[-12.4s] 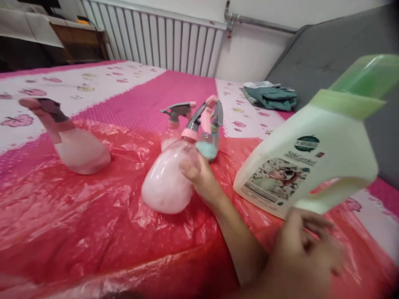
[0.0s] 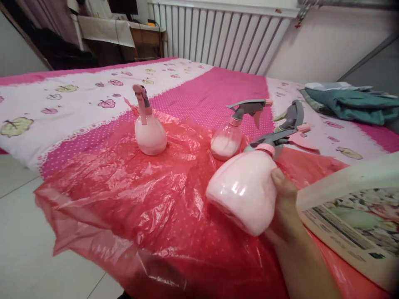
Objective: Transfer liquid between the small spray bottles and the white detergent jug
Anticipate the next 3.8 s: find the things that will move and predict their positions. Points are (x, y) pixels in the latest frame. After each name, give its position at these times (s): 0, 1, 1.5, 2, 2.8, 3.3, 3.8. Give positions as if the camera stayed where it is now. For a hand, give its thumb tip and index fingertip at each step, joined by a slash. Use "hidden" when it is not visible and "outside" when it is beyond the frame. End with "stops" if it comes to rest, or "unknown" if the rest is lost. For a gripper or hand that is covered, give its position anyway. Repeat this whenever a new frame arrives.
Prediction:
pink spray bottle with grey and pink trigger: (246, 188) (263, 185) (228, 177) (218, 174) (200, 128) (218, 134) (234, 144)
right hand: (266, 164)/(244, 165) (273, 186)/(266, 155) (216, 189)/(229, 158) (213, 184)/(223, 160) (261, 132)/(236, 124) (250, 152)/(236, 140) (278, 158)/(255, 141)

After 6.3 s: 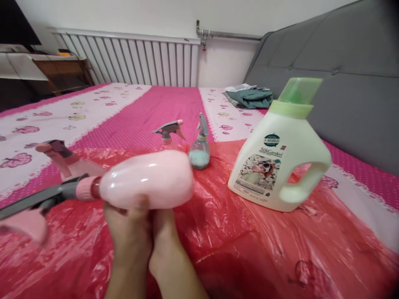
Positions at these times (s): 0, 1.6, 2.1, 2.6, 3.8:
pink spray bottle with grey and pink trigger: (145, 180) hidden hidden hidden (125, 182)

